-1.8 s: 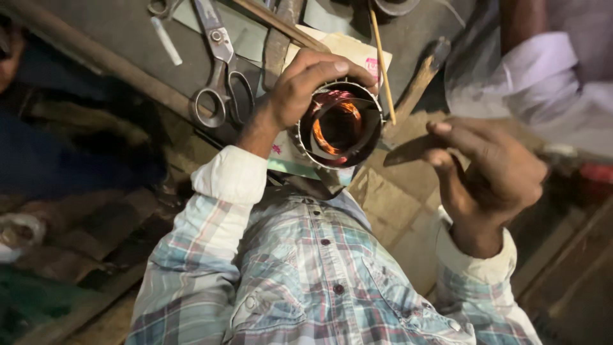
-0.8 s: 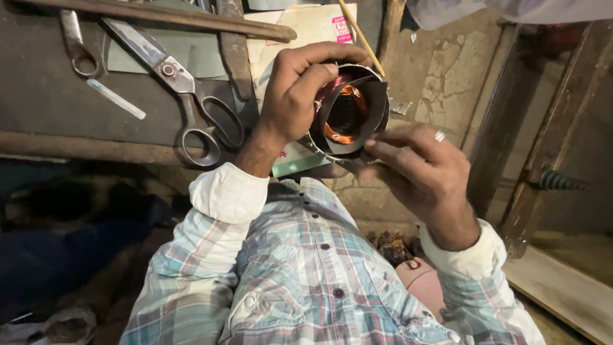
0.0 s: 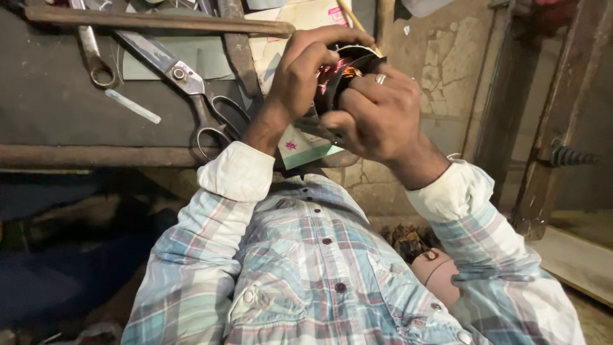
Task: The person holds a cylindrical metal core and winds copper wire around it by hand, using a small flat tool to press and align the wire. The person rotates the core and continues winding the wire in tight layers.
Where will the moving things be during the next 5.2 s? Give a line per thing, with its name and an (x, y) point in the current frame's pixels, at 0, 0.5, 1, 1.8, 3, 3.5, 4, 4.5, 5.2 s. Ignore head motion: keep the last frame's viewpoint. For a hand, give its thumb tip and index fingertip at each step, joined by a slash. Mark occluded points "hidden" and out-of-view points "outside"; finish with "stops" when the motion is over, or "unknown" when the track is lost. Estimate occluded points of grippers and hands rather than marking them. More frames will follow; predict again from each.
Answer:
cylindrical metal motor core with copper windings: (343, 84) (350, 92) (356, 94) (356, 92) (355, 94) (309, 80) (309, 80) (342, 78) (348, 81)
small flat dark pressing tool: (379, 129) (380, 124) (376, 125) (392, 129) (404, 135) (450, 100) (425, 79) (383, 88) (369, 61)
left hand: (327, 54)/(359, 43) (329, 51)/(364, 42) (336, 52)/(370, 41) (336, 51)/(368, 43) (329, 55)/(365, 47) (419, 68)/outside unknown
right hand: (316, 120)/(352, 108) (392, 132)/(378, 122) (378, 137)/(363, 127) (404, 128)/(409, 118) (402, 141)/(423, 134) (452, 102)/(475, 96) (442, 73)/(455, 61) (405, 80)/(389, 81) (401, 127)/(371, 70)

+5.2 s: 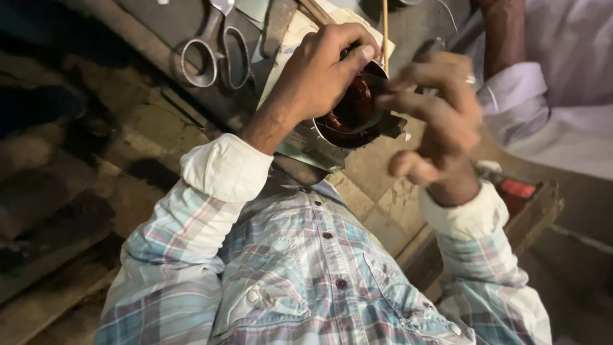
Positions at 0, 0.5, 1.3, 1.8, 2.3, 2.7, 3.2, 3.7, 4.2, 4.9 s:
cylindrical metal motor core with copper windings: (351, 106) (345, 104) (338, 73) (340, 72) (342, 76) (340, 87) (339, 102) (339, 107) (337, 104) (327, 102)
small flat dark pressing tool: (381, 88) hidden hidden hidden hidden (371, 110) (409, 113) (386, 99) (382, 102) hidden
left hand: (372, 49)/(370, 47) (371, 60)/(358, 25) outside outside/(377, 4) (372, 6)/(375, 13) (357, 25)/(361, 27) (351, 46)/(357, 51) (353, 52)/(358, 56) (351, 47)/(359, 52) (297, 42)/(322, 41)
right hand: (372, 160)/(378, 101) (341, 161)/(330, 90) (331, 87)/(336, 65) (333, 83)/(338, 67) (350, 86)/(357, 66) (372, 111)/(382, 98) (413, 107)/(436, 89) (384, 99)/(395, 87) (379, 112)/(387, 93) (389, 143)/(306, 68)

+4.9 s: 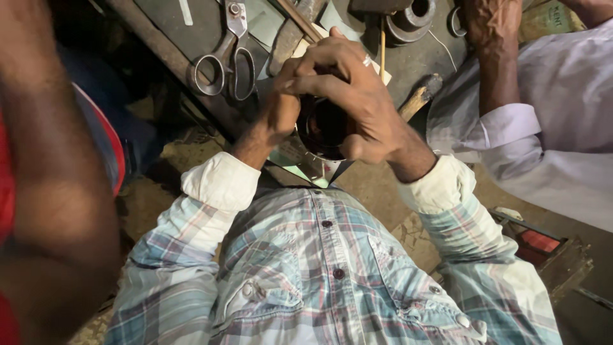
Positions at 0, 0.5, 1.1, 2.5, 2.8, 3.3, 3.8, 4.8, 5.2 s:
cylindrical metal motor core with copper windings: (328, 123) (334, 117) (330, 119) (332, 128) (329, 135) (334, 120) (332, 120) (318, 148) (331, 126)
small flat dark pressing tool: hidden hidden (410, 114) hidden hidden hidden (369, 121) (406, 135) (384, 145)
left hand: (303, 67)/(328, 69) (300, 63)/(334, 65) (293, 66)/(327, 67) (314, 93)/(348, 75) (315, 114)/(336, 85) (315, 92)/(334, 67) (305, 79)/(337, 73) (301, 106)/(326, 97) (308, 96)/(336, 81)
right hand: (361, 154)/(300, 85) (368, 113)/(378, 79) (420, 118)/(431, 96) (370, 192)/(295, 107) (348, 205)/(284, 111) (364, 118)/(333, 69) (362, 146)/(375, 106) (437, 136)/(433, 123) (397, 156)/(404, 132)

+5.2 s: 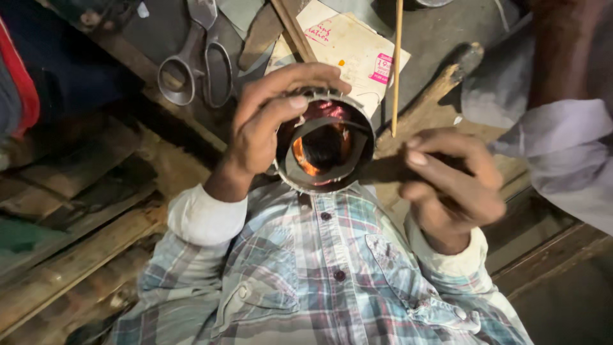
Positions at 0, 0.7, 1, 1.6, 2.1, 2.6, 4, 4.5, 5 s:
cylindrical metal motor core with copper windings: (324, 144) (328, 142) (320, 139) (325, 144) (318, 214) (318, 214) (326, 137) (322, 119) (324, 115)
small flat dark pressing tool: (388, 169) (366, 166) (376, 167) (395, 168) (413, 169) (494, 193) hidden hidden hidden
left hand: (297, 102)/(334, 72) (317, 72)/(352, 48) (316, 68)/(354, 49) (322, 52)/(357, 29) (357, 9)/outside (420, 61)/outside (363, 55)/(373, 58) (343, 41)/(364, 67) (342, 60)/(366, 67)
right hand: (402, 188)/(415, 150) (363, 199)/(374, 148) (308, 226)/(306, 149) (353, 195)/(344, 140) (450, 188)/(446, 181) (525, 205)/(537, 205) (336, 163)/(331, 162) (258, 142)/(289, 130) (270, 142)/(304, 136)

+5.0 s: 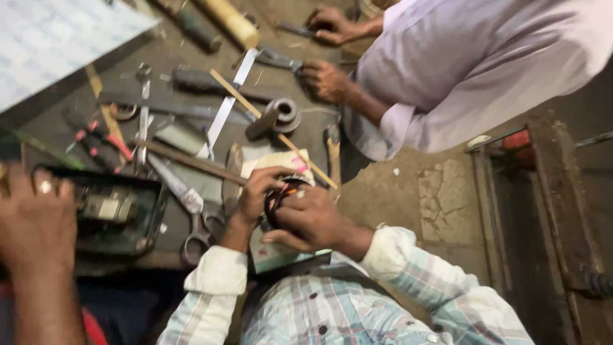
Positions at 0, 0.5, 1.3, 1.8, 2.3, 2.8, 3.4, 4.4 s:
cylindrical metal motor core with copper windings: (285, 199) (294, 213) (296, 217) (302, 218) (301, 216) (303, 214) (302, 217) (282, 221)
small flat dark pressing tool: hidden (324, 222) (329, 243) (328, 245) (337, 225) (313, 240) (361, 207) (288, 165)
left hand: (279, 180)/(294, 174) (277, 192)/(297, 180) (288, 188)/(306, 185) (296, 186)/(315, 189) (282, 176)/(309, 181) (282, 176)/(311, 182) (288, 176)/(311, 182) (237, 234)/(217, 217)
right hand: (271, 242)/(287, 224) (337, 230)/(330, 215) (338, 248)/(327, 231) (325, 251)/(328, 234) (335, 236)/(340, 214) (309, 245)/(317, 234) (364, 207)/(376, 199) (322, 176)/(318, 162)

